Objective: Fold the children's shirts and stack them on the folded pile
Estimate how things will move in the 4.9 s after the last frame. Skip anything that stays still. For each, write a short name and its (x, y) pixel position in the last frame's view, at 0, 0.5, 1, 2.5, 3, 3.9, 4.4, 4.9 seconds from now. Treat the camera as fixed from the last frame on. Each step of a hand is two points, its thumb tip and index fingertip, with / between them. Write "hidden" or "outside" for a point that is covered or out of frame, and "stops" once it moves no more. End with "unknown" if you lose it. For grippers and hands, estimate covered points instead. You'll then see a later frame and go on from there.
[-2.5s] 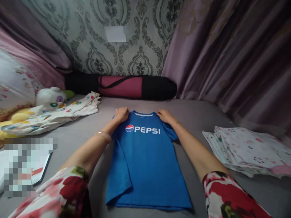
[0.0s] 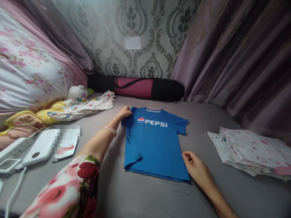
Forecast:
left hand: (131, 114)/(130, 113) (129, 116)/(123, 114) unknown
right hand: (183, 155)/(182, 157) (184, 155)/(182, 157) (184, 160)/(182, 160) (194, 176)/(189, 173) (194, 181)/(187, 176) (155, 150)/(157, 138) (169, 149)/(167, 140) (129, 128)/(131, 122)

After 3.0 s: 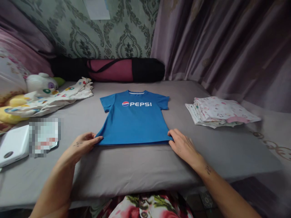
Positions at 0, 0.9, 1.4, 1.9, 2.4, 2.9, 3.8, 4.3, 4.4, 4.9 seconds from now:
left hand: (105, 136)/(95, 140) (104, 139)/(95, 147) (100, 117)/(95, 125) (108, 107)/(107, 107) (105, 104)/(107, 102) (101, 116)/(99, 120) (98, 138)/(96, 142) (120, 134)/(119, 124) (117, 134)/(118, 124) (149, 102)/(153, 102)
right hand: (174, 140)/(169, 138) (141, 125)/(142, 115) (153, 121)/(152, 116) (114, 111)/(115, 106) (109, 116)/(113, 107) (96, 159)/(96, 145) (107, 121)/(110, 112) (153, 131)/(151, 121) (160, 133)/(158, 123) (166, 127)/(165, 128)

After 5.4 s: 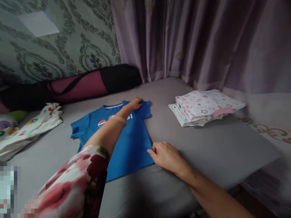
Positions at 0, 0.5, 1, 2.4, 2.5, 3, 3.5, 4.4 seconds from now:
blue Pepsi T-shirt: (123, 138) (123, 138) (123, 139) (111, 140) (111, 140) (115, 139) (116, 140) (109, 140)
left hand: (141, 104)/(144, 101) (153, 106)/(149, 105) (145, 99)/(145, 100) (116, 107)/(117, 104) (119, 104)/(121, 102) (130, 102)/(129, 104) (131, 100)/(131, 102) (123, 135)/(124, 127)
right hand: (149, 149)/(154, 154) (150, 150)/(155, 156) (152, 152)/(152, 156) (130, 167)/(126, 165) (131, 165)/(129, 163) (135, 169)/(133, 169) (138, 168)/(135, 171) (126, 138)/(126, 129)

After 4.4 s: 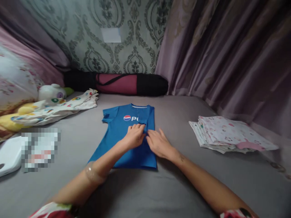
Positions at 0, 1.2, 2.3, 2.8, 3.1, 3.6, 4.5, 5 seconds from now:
blue Pepsi T-shirt: (128, 134) (129, 134) (129, 134) (129, 135) (129, 136) (128, 136) (135, 135) (135, 135)
left hand: (144, 134)/(145, 127) (149, 155)/(155, 147) (116, 132)/(116, 128) (105, 141)/(102, 143) (104, 140)/(100, 146) (104, 140)/(101, 147) (114, 147)/(118, 145) (117, 154)/(122, 150)
right hand: (146, 137)/(146, 130) (143, 108)/(145, 104) (131, 169)/(129, 153) (142, 113)/(147, 108) (141, 114)/(144, 110) (104, 111)/(106, 112) (128, 103)/(128, 105) (135, 110)/(138, 106)

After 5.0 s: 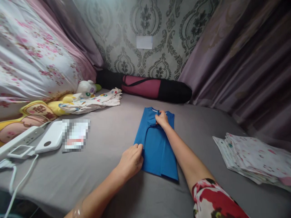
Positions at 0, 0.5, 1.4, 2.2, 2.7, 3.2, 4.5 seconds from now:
left hand: (138, 156)/(143, 154) (141, 156)/(144, 153) (143, 152)/(145, 147) (144, 156)/(147, 147) (130, 153)/(132, 145) (124, 149)/(128, 143) (149, 160)/(149, 145)
right hand: (156, 115)/(159, 111) (156, 119)/(157, 111) (144, 114)/(145, 111) (143, 111)/(144, 107) (142, 121)/(145, 115) (131, 136)/(137, 127) (162, 163)/(165, 147)

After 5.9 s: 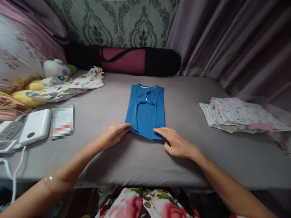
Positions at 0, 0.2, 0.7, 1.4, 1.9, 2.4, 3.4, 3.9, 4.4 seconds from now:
blue Pepsi T-shirt: (146, 111) (146, 110) (147, 106) stops
left hand: (128, 131)/(134, 128) (130, 125)/(131, 124) (133, 114)/(133, 114) (138, 119)/(140, 112) (141, 122)/(140, 112) (140, 118)/(137, 108) (123, 109)/(123, 104) (133, 114)/(133, 106) (138, 121)/(139, 111)
right hand: (168, 142)/(153, 130) (167, 137)/(156, 127) (163, 118)/(161, 113) (150, 126)/(146, 116) (146, 127)/(140, 118) (151, 119)/(149, 109) (131, 123)/(124, 114) (140, 118)/(136, 108) (154, 118)/(151, 109)

